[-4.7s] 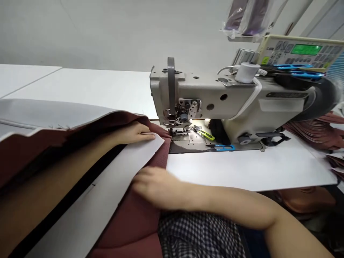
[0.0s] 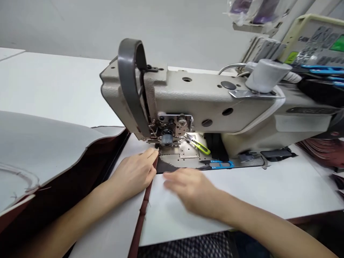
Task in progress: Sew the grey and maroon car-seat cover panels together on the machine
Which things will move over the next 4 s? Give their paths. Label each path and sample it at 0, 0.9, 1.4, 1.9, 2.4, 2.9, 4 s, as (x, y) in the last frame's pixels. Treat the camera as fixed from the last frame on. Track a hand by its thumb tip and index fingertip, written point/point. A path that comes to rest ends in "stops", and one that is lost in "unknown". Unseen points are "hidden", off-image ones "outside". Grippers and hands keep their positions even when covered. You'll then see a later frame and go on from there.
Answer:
grey and maroon car-seat cover: (67, 183) outside outside (32, 194) (38, 188) (21, 195) (25, 209)
black elastic strap: hidden (135, 194) (141, 217) (139, 155) (146, 153) hidden (122, 131)
left hand: (150, 164)/(155, 160) (161, 170)/(164, 174) (168, 187)/(175, 176) (144, 151)/(148, 151) (142, 155)/(151, 154) (142, 151)/(153, 148) (137, 199)/(153, 186)
right hand: (177, 186)/(166, 187) (165, 202)/(165, 205) (177, 185)/(178, 191) (159, 173)/(147, 171) (158, 172)/(147, 172) (163, 164)/(153, 164) outside/(126, 242)

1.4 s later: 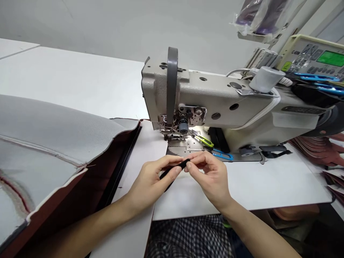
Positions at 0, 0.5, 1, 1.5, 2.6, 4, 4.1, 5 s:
grey and maroon car-seat cover: (67, 172) (73, 163) (76, 160) (66, 163) (67, 176) (66, 168) (63, 168) (59, 155)
black elastic strap: (177, 166) (158, 139) (161, 139) hidden (144, 118) stops
left hand: (181, 168)/(185, 160) (158, 139)/(160, 141) (153, 144)/(160, 144) (154, 141)/(163, 139) (151, 179)/(163, 171) (152, 159)/(158, 158) (150, 159)/(155, 160) (156, 152)/(164, 151)
right hand: (188, 166)/(189, 170) (168, 161)/(158, 159) (168, 160)/(158, 159) (172, 153)/(163, 153) (146, 227)/(141, 215) (163, 154)/(161, 157) (161, 154)/(161, 157) (156, 193)/(152, 190)

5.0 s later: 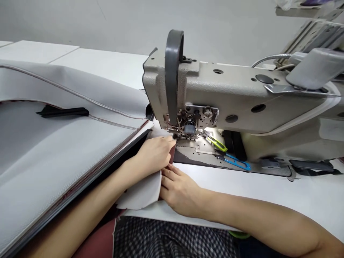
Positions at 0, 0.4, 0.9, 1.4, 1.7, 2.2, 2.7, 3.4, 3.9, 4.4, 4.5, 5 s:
grey and maroon car-seat cover: (73, 147) (69, 155) (71, 141) (83, 131) (104, 124) (58, 155) (58, 155) (58, 155) (72, 136) (87, 130) (89, 131) (82, 120)
black elastic strap: hidden hidden hidden hidden hidden hidden (180, 187) (146, 240) (167, 148) (170, 145) (170, 146) (171, 138)
left hand: (163, 151)/(171, 150) (159, 164)/(171, 157) (158, 165)/(170, 162) (164, 152)/(173, 150) (164, 157)/(173, 150) (177, 170)/(182, 160) (181, 178)/(185, 178) (157, 218)/(166, 211) (167, 146)/(163, 152) (167, 143)/(167, 148) (168, 144)/(167, 148) (163, 137)/(168, 141)
right hand: (159, 192)/(156, 187) (163, 192)/(158, 186) (166, 183)/(158, 176) (169, 178)/(163, 176) (221, 147)/(214, 146) (226, 149)/(219, 145) (195, 194)/(191, 194) (193, 168)/(190, 163) (172, 162)/(170, 163) (174, 168)/(170, 166) (174, 168)/(170, 166) (174, 163)/(168, 157)

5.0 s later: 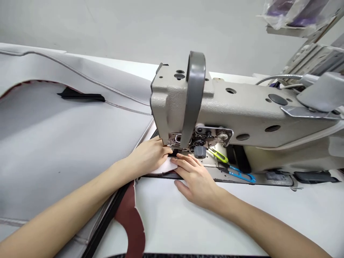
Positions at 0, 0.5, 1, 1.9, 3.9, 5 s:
grey and maroon car-seat cover: (73, 143) (74, 147) (80, 143) (81, 134) (35, 172) outside
black elastic strap: (174, 153) (159, 140) (159, 140) (159, 140) (159, 140) hidden
left hand: (165, 151)/(170, 155) (162, 167)/(173, 165) (164, 163)/(171, 162) (166, 160)/(171, 159) unknown
right hand: (177, 180)/(171, 173) (185, 170)/(172, 171) (183, 172)/(173, 172) (185, 166)/(175, 165) (187, 168)/(178, 163) (123, 214)/(110, 186)

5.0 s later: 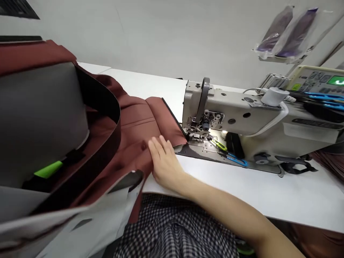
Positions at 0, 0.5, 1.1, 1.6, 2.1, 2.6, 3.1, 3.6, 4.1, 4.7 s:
grey and maroon car-seat cover: (86, 147) (99, 151) (107, 148) (109, 149) (118, 142) (127, 142) (134, 141) (131, 146) (123, 146) (132, 147)
right hand: (156, 164)/(151, 146) (134, 189)/(140, 186) (154, 183)/(146, 178) (142, 152)/(149, 148) (155, 152)/(159, 159) (166, 172)/(164, 162) (173, 172)/(171, 165) (177, 164)/(176, 171) (183, 149)/(183, 155) (186, 150)/(187, 157)

